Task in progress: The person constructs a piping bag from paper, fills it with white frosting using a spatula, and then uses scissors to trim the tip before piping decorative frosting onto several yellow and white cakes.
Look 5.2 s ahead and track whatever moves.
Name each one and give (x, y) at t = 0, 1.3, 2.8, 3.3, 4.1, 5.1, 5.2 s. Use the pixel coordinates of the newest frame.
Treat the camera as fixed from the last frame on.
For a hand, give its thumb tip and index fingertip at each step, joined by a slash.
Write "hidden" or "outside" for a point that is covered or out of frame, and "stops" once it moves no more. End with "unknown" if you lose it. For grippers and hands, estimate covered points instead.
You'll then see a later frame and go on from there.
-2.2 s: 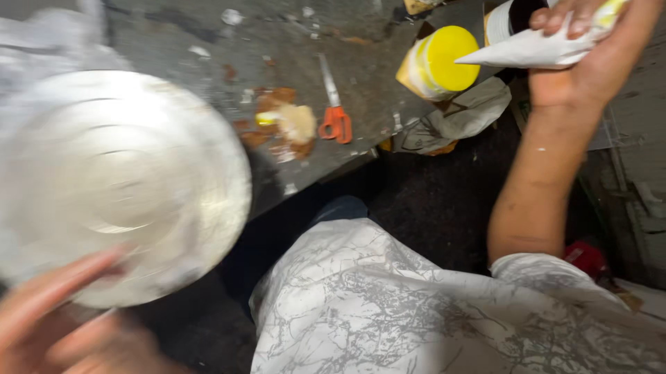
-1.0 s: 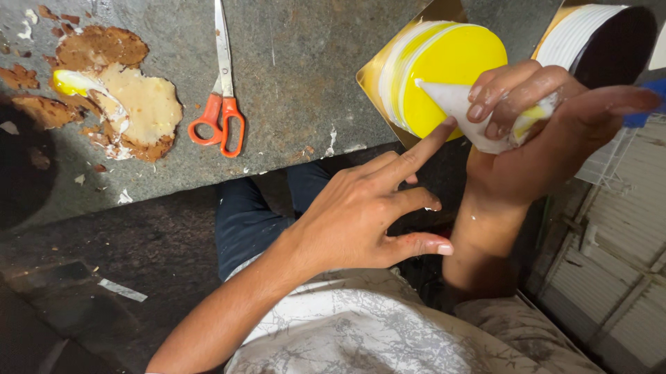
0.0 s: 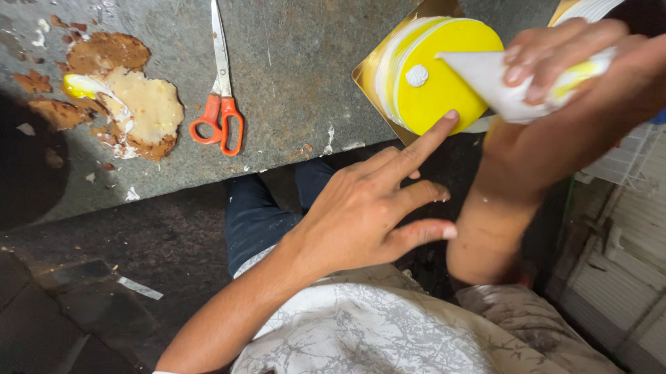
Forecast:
white frosting piping bag: (515, 81) (502, 148) (520, 166) (501, 185) (552, 174) (550, 128) (559, 109)
left hand: (447, 248)/(434, 207) (298, 203)/(284, 177) (326, 225)/(312, 193) (337, 221)/(323, 191) (345, 221)/(330, 192) (361, 221)/(345, 194) (360, 222)/(343, 192)
right hand: (626, 72)/(611, 44) (613, 98)/(519, 140) (645, 127)/(532, 157) (583, 142)/(504, 173) (661, 143)/(554, 161) (629, 72)/(576, 119) (633, 56)/(595, 98)

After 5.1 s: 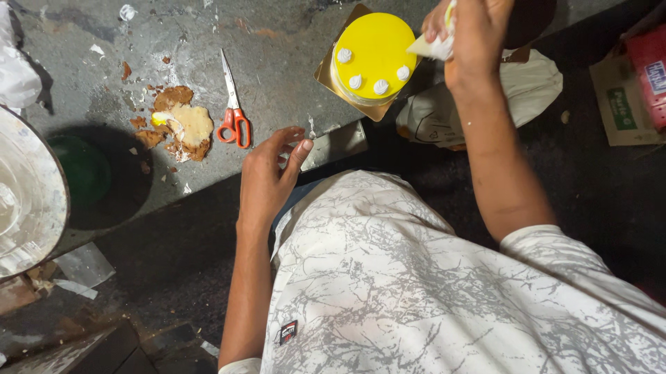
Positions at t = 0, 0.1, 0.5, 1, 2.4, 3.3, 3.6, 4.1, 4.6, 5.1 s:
white frosting piping bag: (437, 44) (445, 32) (435, 35) (432, 34) outside (389, 6) (392, 6) outside (365, 21) (371, 23)
left hand: (310, 142)/(301, 131) (310, 143)/(300, 131) (308, 141)/(299, 130) (313, 137)/(304, 126) (307, 129)/(297, 119) (299, 131)/(288, 122) (298, 131)/(287, 122) (294, 134)/(284, 124) stops
right hand: outside/(452, 30) outside/(461, 12) outside/(453, 13) outside/(451, 7) outside outside outside outside outside outside

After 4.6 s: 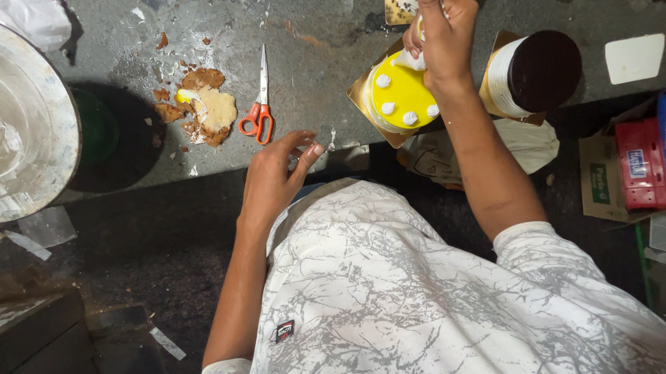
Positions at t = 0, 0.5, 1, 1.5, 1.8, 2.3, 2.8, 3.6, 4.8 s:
white frosting piping bag: (413, 57) (417, 60) outside outside outside outside outside outside outside
left hand: (321, 148)/(313, 136) (323, 148)/(313, 135) (301, 124)/(292, 111) (314, 11)/outside (312, 2)/outside (312, 5)/outside stops
right hand: outside/(427, 36) outside/(434, 24) outside unknown

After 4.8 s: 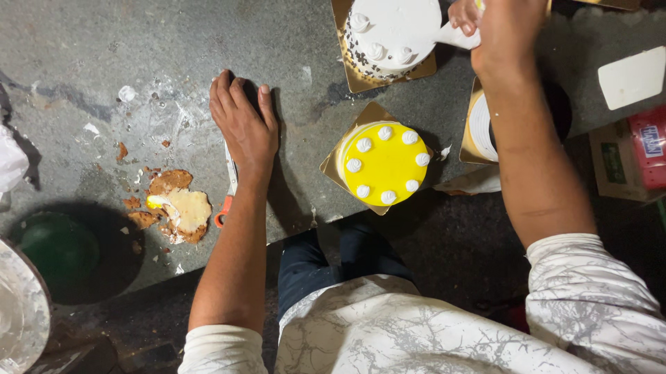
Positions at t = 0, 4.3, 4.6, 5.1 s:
white frosting piping bag: (461, 32) hidden (571, 107) (541, 106)

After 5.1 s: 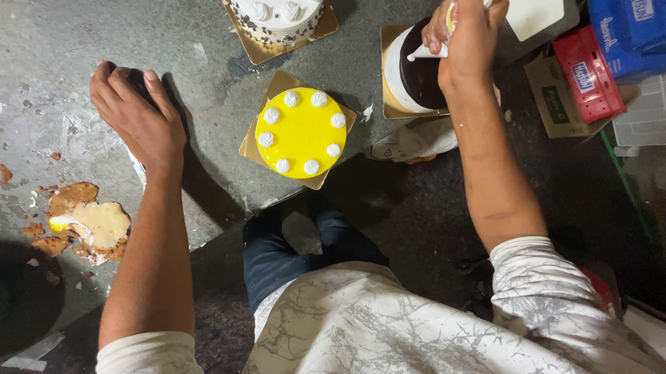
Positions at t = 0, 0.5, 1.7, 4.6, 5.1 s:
white frosting piping bag: (437, 45) (432, 50) (467, 78) hidden hidden
right hand: outside/(462, 21) outside/(462, 15) (499, 26)/(500, 43) unknown

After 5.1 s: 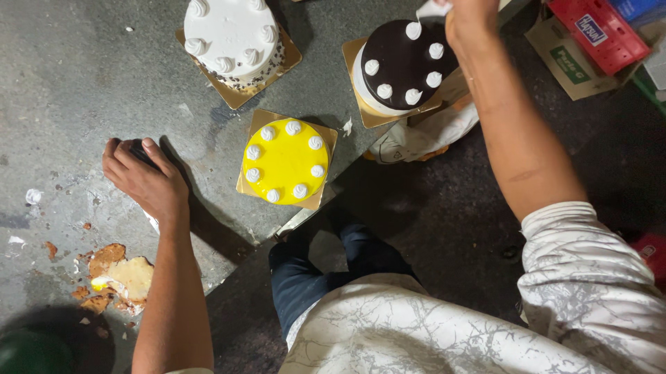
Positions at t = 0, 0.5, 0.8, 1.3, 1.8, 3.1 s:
white frosting piping bag: hidden (405, 14) (398, 26) (396, 27) outside hidden
left hand: (147, 141)/(132, 143) (147, 144)/(132, 144) (148, 145)/(133, 143) (146, 143)/(132, 143) (147, 141)/(125, 145) outside

